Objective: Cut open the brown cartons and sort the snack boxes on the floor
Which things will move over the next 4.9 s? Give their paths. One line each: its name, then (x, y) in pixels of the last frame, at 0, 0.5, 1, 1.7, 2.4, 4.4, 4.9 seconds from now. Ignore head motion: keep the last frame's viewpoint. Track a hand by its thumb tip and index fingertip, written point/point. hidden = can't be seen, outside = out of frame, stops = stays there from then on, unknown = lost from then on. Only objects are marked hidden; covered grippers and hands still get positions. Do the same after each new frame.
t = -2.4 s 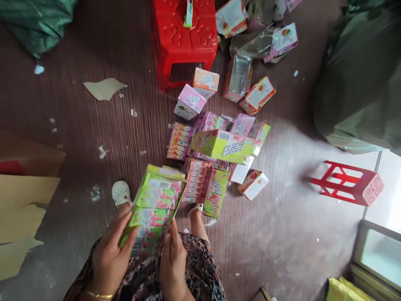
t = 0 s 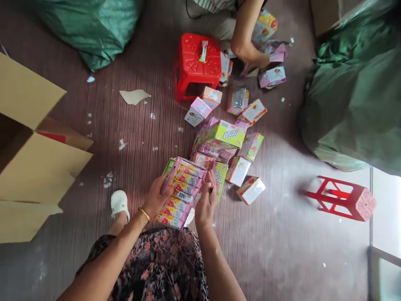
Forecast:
green guava snack box with clear front: (168, 171) (168, 171) (169, 176) (158, 184) (157, 192) (163, 182) (163, 182)
pink and yellow grapefruit snack box: (180, 192) (179, 183) (178, 191) (177, 189) (178, 188) hidden (201, 189)
left hand: (172, 187)/(167, 174) (176, 194)/(179, 190) (161, 181)/(165, 183) (147, 177)/(151, 185) (169, 165)/(165, 173) (168, 182)/(169, 183) (166, 171)/(166, 174)
right hand: (207, 181)/(204, 170) (181, 180)/(170, 166) (173, 189)/(182, 173) (172, 192)/(179, 175) (173, 188)/(180, 172) unknown

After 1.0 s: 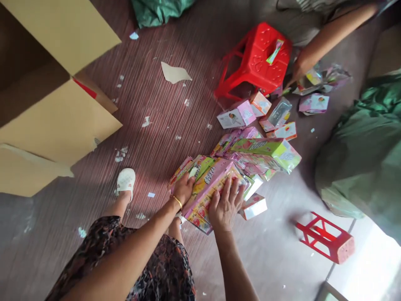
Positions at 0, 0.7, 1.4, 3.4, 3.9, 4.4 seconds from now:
green guava snack box with clear front: (200, 174) (191, 179) (188, 188) (196, 178) stops
pink and yellow grapefruit snack box: (213, 194) (210, 191) (211, 190) hidden (231, 198) (219, 191)
left hand: (193, 177)/(195, 180) (181, 168)/(181, 177) (210, 164)/(202, 171) (184, 175)/(183, 177) (183, 163)/(181, 166) (190, 166)/(185, 164)

